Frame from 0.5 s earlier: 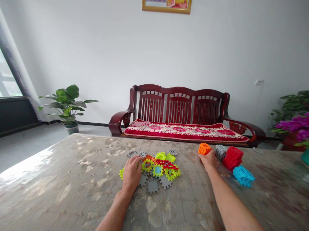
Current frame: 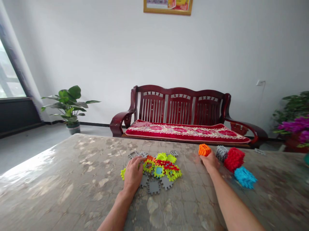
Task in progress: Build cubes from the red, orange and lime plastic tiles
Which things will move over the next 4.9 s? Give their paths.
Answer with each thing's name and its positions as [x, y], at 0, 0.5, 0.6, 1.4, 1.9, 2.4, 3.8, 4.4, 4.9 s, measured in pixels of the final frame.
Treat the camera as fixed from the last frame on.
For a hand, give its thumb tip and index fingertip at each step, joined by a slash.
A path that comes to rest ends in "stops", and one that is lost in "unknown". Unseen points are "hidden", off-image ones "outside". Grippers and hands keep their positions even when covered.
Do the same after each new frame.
orange tile cube: [204, 151] [189, 159] [182, 162] [162, 167] [164, 160] [156, 162] hidden hidden hidden
left hand: [140, 164]/[145, 160] [147, 164]/[149, 159] [151, 166]/[153, 159] [153, 172]/[157, 163] [138, 159]/[135, 153] [151, 164]/[148, 156] [142, 164]/[144, 159] [141, 161]/[143, 157] [134, 160]/[132, 159]
right hand: [201, 155]/[206, 151] [186, 166]/[186, 157] [184, 168]/[182, 157] [175, 169]/[169, 158] [172, 162]/[170, 153] [167, 164]/[165, 153] [179, 164]/[173, 159] [193, 166]/[187, 157] [236, 169]/[262, 169]

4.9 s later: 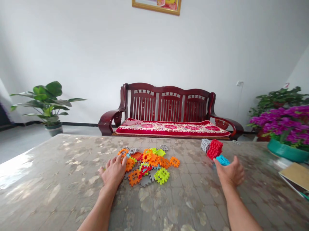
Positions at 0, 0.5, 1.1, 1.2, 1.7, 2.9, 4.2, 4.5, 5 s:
blue tile cube: [222, 160] [222, 160] [221, 159] [220, 159] [220, 160] [159, 164] [169, 161] [166, 162] hidden
left hand: [125, 157]/[123, 156] [132, 158]/[130, 155] [134, 160]/[133, 156] [135, 160]/[134, 156] [140, 161]/[141, 157] [158, 175]/[157, 155] [140, 157]/[143, 153] [141, 159]/[143, 154] [143, 158]/[141, 151]
right hand: [216, 157]/[235, 156] [214, 160]/[231, 158] [214, 159]/[227, 156] [215, 160]/[224, 157] [215, 162]/[222, 158] [167, 164]/[164, 147] [173, 159]/[169, 152] [174, 159]/[168, 154] [180, 158]/[175, 156]

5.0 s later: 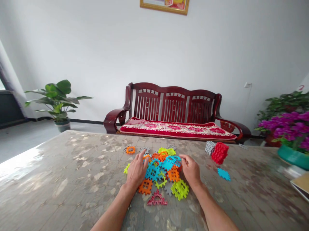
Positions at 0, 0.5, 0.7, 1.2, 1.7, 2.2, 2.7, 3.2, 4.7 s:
solid blue square tile: [224, 174] [224, 174] [224, 174] [219, 172] [172, 160] stops
left hand: [146, 158]/[145, 151] [136, 155]/[137, 151] [136, 155]/[136, 152] [136, 156]/[137, 153] [135, 156]/[137, 154] [135, 156]/[137, 153] [127, 163]/[131, 155] [125, 170]/[127, 161] [127, 169]/[129, 163]
right hand: [184, 160]/[179, 157] [191, 166]/[184, 161] [201, 170]/[196, 164] [218, 173]/[219, 170] [190, 164]/[189, 158] [189, 167]/[188, 162] [189, 165]/[190, 161] [189, 165]/[190, 161] [187, 166]/[187, 161]

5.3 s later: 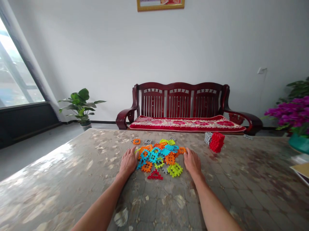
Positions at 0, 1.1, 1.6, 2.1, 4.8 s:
left hand: [137, 152]/[136, 147] [162, 172]/[158, 152] [167, 165]/[161, 150] [139, 138]/[135, 135] [139, 146]/[135, 142]
right hand: [185, 153]/[186, 149] [186, 149]/[185, 147] [187, 148]/[186, 146] [187, 148]/[185, 147] [210, 146]/[219, 139]

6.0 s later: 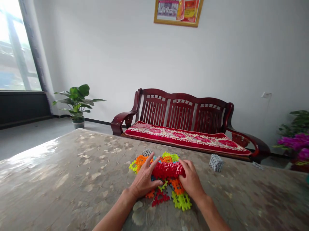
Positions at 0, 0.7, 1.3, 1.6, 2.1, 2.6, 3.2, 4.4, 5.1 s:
red tile cube: [168, 170] [171, 172] [163, 174] [165, 174] [165, 169] hidden hidden hidden hidden
gray tile cube: [216, 163] [216, 163] [216, 163] [216, 163] [216, 163] [216, 163] [216, 163] [214, 162] [169, 158]
left hand: [161, 182]/[159, 157] [146, 162]/[147, 157] [155, 169]/[156, 164] [160, 184]/[162, 172] [149, 163]/[152, 161] [146, 160]/[150, 157] [148, 163]/[149, 156] [146, 163]/[149, 157] [155, 172]/[154, 155]
right hand: [183, 174]/[177, 160] [189, 167]/[188, 161] [170, 179]/[170, 162] [174, 176]/[169, 165] [179, 164]/[179, 155] [185, 162]/[183, 155] [214, 167]/[236, 167] [210, 166]/[221, 159] [173, 165]/[172, 153]

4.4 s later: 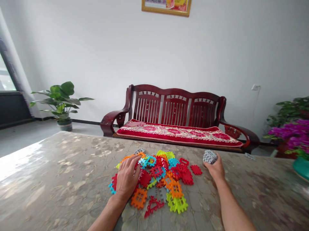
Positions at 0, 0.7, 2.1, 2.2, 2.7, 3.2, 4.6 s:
gray tile cube: [210, 157] [162, 159] [155, 166] [154, 167] [150, 167] [150, 166] hidden
left hand: [138, 165]/[141, 158] [148, 174]/[146, 156] [146, 171]/[148, 161] [146, 172]/[149, 161] [148, 172]/[151, 166] [142, 168]/[147, 161] [137, 164]/[140, 154]
right hand: [205, 161]/[215, 153] [168, 164]/[166, 152] [167, 159]/[163, 156] [168, 159]/[164, 155] [168, 163]/[164, 160] [162, 160]/[159, 150] [193, 172]/[194, 167]

